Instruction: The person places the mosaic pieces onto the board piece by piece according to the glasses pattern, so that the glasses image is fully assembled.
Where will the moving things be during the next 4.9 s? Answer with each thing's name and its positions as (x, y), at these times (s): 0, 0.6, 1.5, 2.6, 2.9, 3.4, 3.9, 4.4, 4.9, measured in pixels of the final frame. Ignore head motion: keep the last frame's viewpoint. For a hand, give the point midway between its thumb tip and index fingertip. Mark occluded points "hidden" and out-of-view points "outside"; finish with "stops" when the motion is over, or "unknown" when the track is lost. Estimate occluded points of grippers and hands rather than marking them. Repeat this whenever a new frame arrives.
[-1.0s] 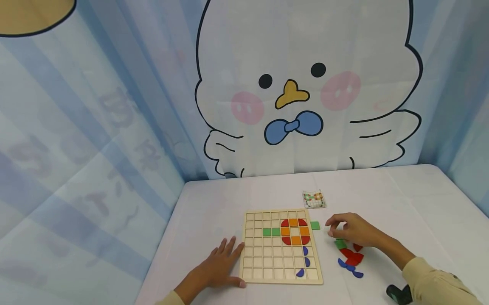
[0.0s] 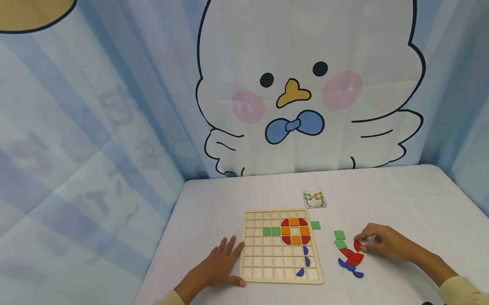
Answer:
red quarter-circle mosaic piece: (357, 245) (359, 244) (356, 240) (300, 223) (288, 220) (272, 221) (267, 221) stops
right hand: (355, 244) (357, 245) (352, 241) (298, 223) (286, 221) (271, 222) (266, 222) stops

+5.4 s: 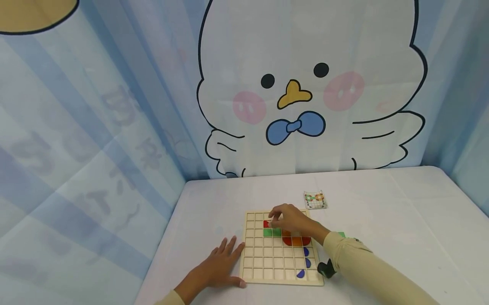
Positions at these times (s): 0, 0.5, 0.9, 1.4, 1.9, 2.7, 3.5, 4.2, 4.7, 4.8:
green square mosaic piece: (316, 226) (316, 226) (316, 226) (316, 225) (318, 227) (302, 224) (283, 222) (269, 221) (262, 223) (260, 224)
right hand: (271, 221) (297, 217) (313, 224) (314, 226) (314, 226) (301, 223) (284, 220) (271, 220) (263, 222) (262, 222)

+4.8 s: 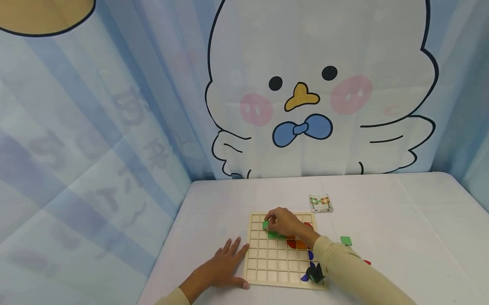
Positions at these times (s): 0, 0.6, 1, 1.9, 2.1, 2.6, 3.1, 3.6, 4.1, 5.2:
red quarter-circle mosaic piece: (368, 262) (368, 262) (368, 262) (368, 262) (368, 262) (368, 262) (368, 262) (365, 265) (367, 264) (350, 254)
right hand: (267, 224) (264, 225) (264, 225) (266, 223) (274, 220) (313, 224) (350, 252) (362, 265) (365, 264) (348, 257)

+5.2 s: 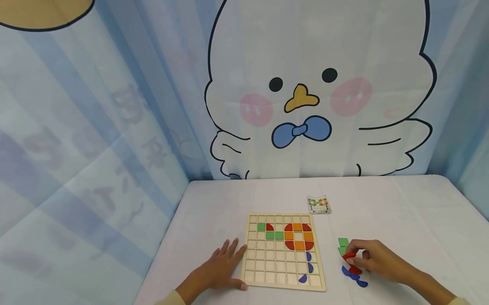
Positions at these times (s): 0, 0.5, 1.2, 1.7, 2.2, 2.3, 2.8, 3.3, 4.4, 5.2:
red quarter-circle mosaic piece: (348, 256) (330, 246) (306, 240) (289, 232) (270, 228) (266, 228) (256, 224) (253, 226) stops
right hand: (346, 259) (326, 248) (304, 238) (288, 231) (271, 227) (267, 227) (257, 224) (255, 226) (269, 218) (334, 227)

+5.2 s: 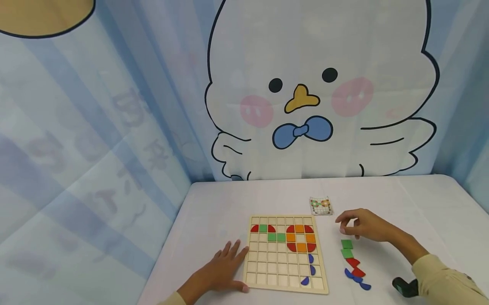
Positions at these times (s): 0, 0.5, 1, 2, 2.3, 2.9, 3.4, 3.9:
green square mosaic piece: (347, 244) (347, 244) (347, 242) (338, 238) (329, 237) (314, 236) (299, 235) (285, 234)
right hand: (336, 228) (343, 244) (343, 243) (335, 239) (326, 237) (312, 235) (298, 234) (286, 233)

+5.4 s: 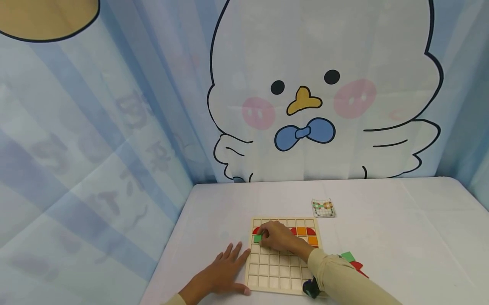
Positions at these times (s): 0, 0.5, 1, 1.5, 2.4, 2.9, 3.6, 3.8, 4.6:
right hand: (260, 238) (258, 238) (257, 238) (258, 238) (311, 237) (346, 257) (357, 265) (359, 265) (364, 273)

